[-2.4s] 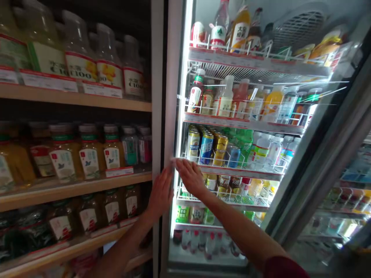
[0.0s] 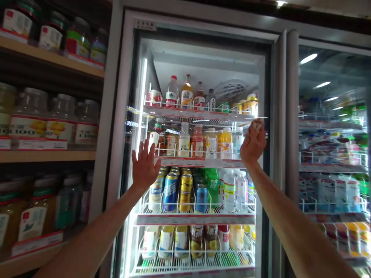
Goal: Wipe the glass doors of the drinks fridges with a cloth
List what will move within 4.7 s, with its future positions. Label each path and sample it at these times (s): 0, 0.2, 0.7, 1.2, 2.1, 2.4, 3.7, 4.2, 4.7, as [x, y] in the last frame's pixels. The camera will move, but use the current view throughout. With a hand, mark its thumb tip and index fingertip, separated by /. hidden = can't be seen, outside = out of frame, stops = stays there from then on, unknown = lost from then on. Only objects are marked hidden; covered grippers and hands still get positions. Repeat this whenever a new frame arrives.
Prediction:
small beige cleaning cloth: [256, 128] [207, 133] [163, 142] [126, 140] [204, 143] [205, 157] [227, 189] [205, 206] [198, 207]
left hand: [160, 159]/[154, 143] [160, 159]/[153, 143] [156, 161]/[152, 146] [112, 172]/[110, 155] [165, 168]/[164, 153] [167, 169]/[165, 152] [169, 180]/[166, 164] [168, 181]/[166, 165] [166, 190]/[165, 175]
right hand: [240, 137]/[241, 126] [211, 148]/[207, 135] [175, 147]/[164, 134] [139, 142]/[124, 134] [205, 156]/[200, 144] [212, 169]/[206, 157] [228, 204]/[226, 191] [217, 218]/[212, 206] [207, 220]/[200, 208]

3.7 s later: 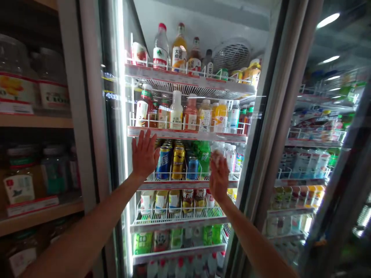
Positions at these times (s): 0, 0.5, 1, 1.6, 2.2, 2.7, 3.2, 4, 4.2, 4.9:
small beige cleaning cloth: [217, 160] [196, 174] [189, 175] [196, 177] [172, 158] [168, 149] [164, 152] [156, 158] [161, 158] [179, 176]
left hand: [160, 150]/[156, 134] [159, 151]/[156, 136] [158, 160]/[156, 146] [196, 178]/[196, 165] [180, 159]/[175, 147] [176, 150]/[174, 139] unknown
right hand: [217, 172]/[216, 161] [206, 184]/[202, 174] [197, 185]/[191, 175] [201, 191]/[194, 182] [228, 158]/[230, 146] [229, 160]/[230, 148] stops

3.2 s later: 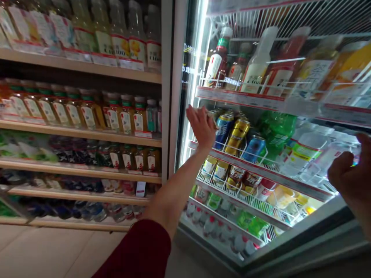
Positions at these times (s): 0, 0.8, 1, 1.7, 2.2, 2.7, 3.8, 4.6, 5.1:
small beige cleaning cloth: [229, 114] [219, 118] [225, 120] [239, 147] [222, 125] [216, 105] [257, 84] [249, 53] [219, 95]
right hand: [341, 157]/[362, 133] [343, 153]/[358, 135] [344, 153]/[359, 134] [346, 155]/[362, 136] stops

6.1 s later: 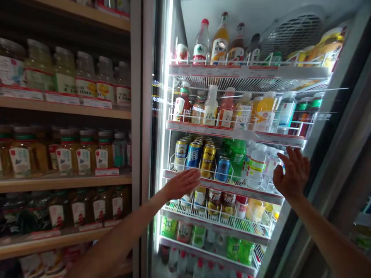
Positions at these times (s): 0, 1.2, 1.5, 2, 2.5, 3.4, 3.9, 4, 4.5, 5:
small beige cleaning cloth: [191, 181] [206, 120] [217, 119] [204, 98] [190, 97] [177, 91] [200, 98] [231, 116] [233, 141] [209, 141]
left hand: [187, 180]/[195, 174] [207, 129]/[213, 115] [221, 129]/[231, 116] [214, 108]/[219, 93] [197, 98]/[197, 82] [186, 93]/[184, 76] [205, 102]/[208, 85] [224, 118]/[233, 105] [226, 142]/[239, 132] [205, 143]/[214, 132]

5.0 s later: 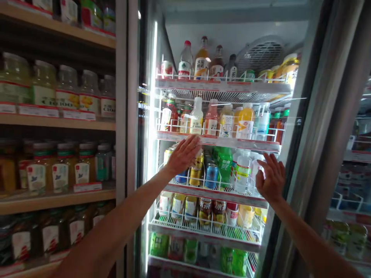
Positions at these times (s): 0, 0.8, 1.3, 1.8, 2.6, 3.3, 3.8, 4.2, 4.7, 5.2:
small beige cleaning cloth: [193, 150] [201, 142] [189, 128] [249, 110] [260, 96] [241, 179] [233, 191] [224, 171] [211, 193] [232, 213]
left hand: [190, 152]/[197, 142] [199, 141]/[197, 127] [180, 154]/[179, 143] [182, 157]/[179, 143] [182, 157]/[180, 143] [181, 158]/[180, 144] [176, 178]/[177, 165] [173, 194]/[175, 180] [173, 206]/[177, 191] [189, 218]/[194, 203]
right hand: [259, 170]/[257, 161] [230, 169]/[228, 156] [175, 136]/[177, 121] [240, 114]/[244, 95] [247, 103]/[253, 84] [240, 187]/[235, 176] [236, 195]/[230, 185] [222, 182]/[216, 169] [211, 202]/[202, 192] [235, 218]/[224, 210]

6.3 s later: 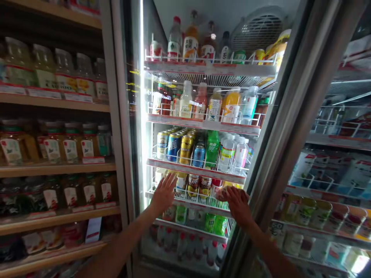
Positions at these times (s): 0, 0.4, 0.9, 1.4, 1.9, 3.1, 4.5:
small beige cleaning cloth: [230, 195] [218, 162] [159, 166] [142, 160] [137, 164] [139, 108] [156, 132]
left hand: [172, 191]/[178, 179] [154, 174]/[160, 164] [136, 169]/[140, 158] [131, 168]/[134, 157] [118, 171]/[117, 158] [149, 117]/[147, 106] [158, 141]/[161, 134]
right hand: [230, 201]/[220, 193] [213, 167]/[214, 156] [164, 170]/[153, 161] [145, 164]/[134, 157] [137, 169]/[122, 164] [212, 127]/[213, 114] [214, 128]/[214, 115]

